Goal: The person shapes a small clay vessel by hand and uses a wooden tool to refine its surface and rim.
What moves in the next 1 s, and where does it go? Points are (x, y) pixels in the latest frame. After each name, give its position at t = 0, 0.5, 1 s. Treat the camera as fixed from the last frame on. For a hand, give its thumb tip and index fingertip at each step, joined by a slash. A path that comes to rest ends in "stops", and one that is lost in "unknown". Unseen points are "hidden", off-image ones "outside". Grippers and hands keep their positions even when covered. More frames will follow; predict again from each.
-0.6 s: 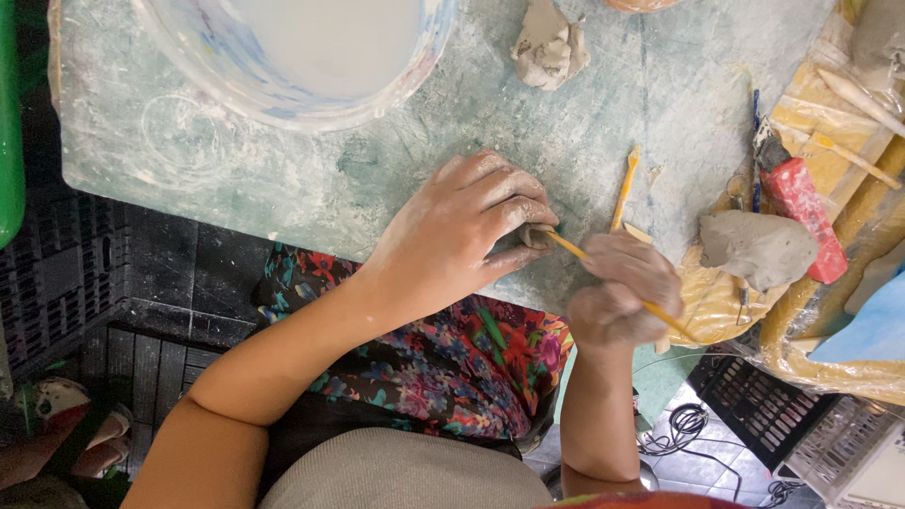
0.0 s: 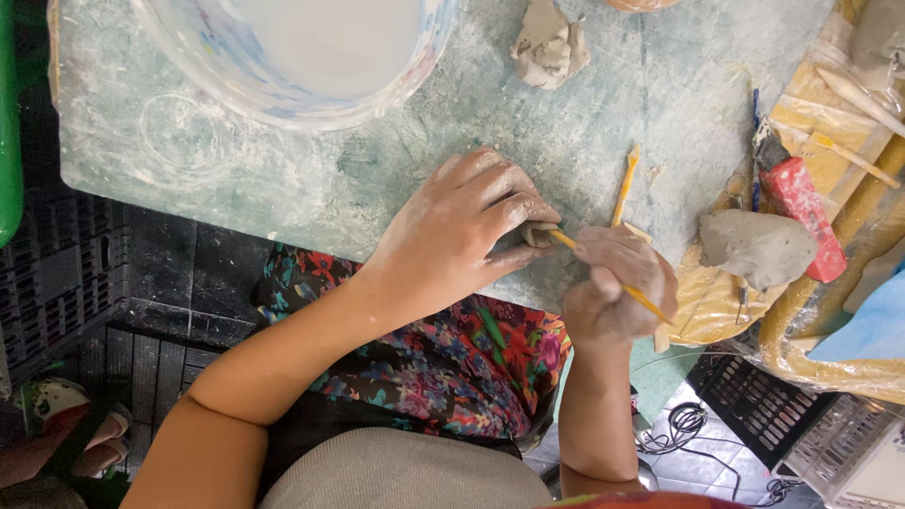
right hand: (601, 274)/(594, 248) (593, 255)/(589, 242) (613, 276)/(607, 254)

